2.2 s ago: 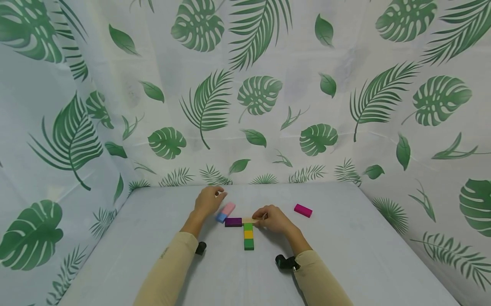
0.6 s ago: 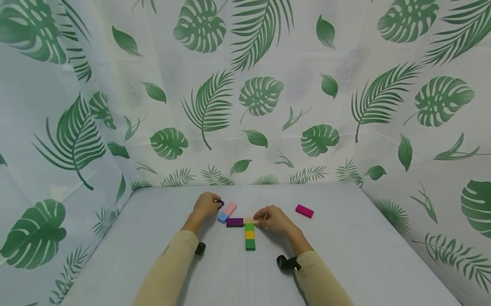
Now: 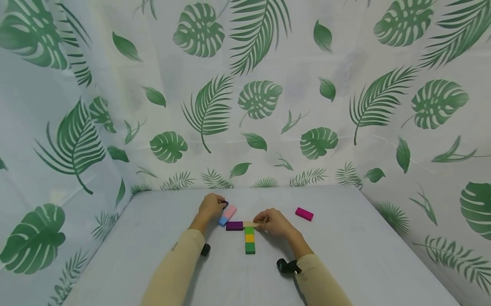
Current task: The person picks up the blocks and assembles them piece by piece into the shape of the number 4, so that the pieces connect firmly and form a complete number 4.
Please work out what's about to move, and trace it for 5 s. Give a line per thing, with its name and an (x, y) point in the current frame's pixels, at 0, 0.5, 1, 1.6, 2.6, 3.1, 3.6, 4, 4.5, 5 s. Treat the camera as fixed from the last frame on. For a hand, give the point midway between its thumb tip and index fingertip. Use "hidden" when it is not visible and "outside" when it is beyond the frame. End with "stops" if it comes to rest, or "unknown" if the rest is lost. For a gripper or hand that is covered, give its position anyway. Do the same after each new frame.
small dark purple block: (225, 204) (227, 203) (229, 202) (230, 202) (233, 202) (235, 202) (237, 203) stops
left hand: (233, 201) (236, 200) (238, 200) (238, 199) (241, 199) (244, 200) (246, 201) stops

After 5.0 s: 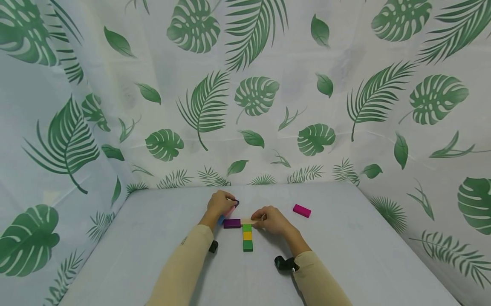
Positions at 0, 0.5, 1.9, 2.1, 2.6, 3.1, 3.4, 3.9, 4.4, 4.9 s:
left hand: (244, 201) (244, 201) (241, 197) (238, 206) (241, 218) stops
right hand: (260, 222) (260, 222) (260, 221) (260, 221) (260, 221) (260, 221) (260, 221) (260, 221) (268, 209) (280, 201)

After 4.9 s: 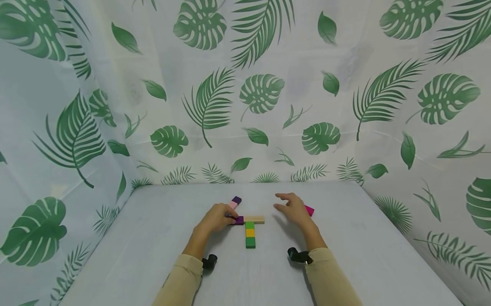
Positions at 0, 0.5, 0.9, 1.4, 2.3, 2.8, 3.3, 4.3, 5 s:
magenta rectangular block: (308, 210) (308, 210) (308, 210) (308, 210) (302, 207) (298, 207) (293, 210) (286, 211) (282, 211)
right hand: (284, 199) (290, 197) (294, 198) (300, 201) (302, 205) (300, 207) (296, 209) (290, 209) (285, 209)

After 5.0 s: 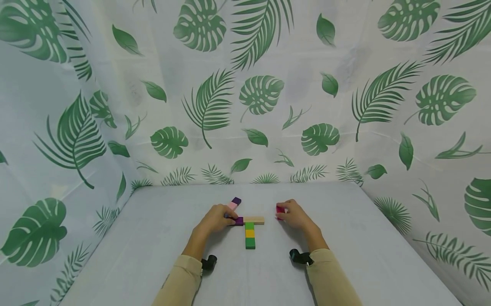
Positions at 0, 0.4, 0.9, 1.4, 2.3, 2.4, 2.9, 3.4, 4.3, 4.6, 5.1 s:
magenta rectangular block: (281, 211) (276, 211) (274, 210) (271, 209) (264, 208) (263, 208) (259, 207) (255, 208) (251, 208) stops
right hand: (284, 209) (281, 209) (278, 209) (276, 208) (269, 207) (268, 207) (264, 207) (260, 207) (256, 207) stops

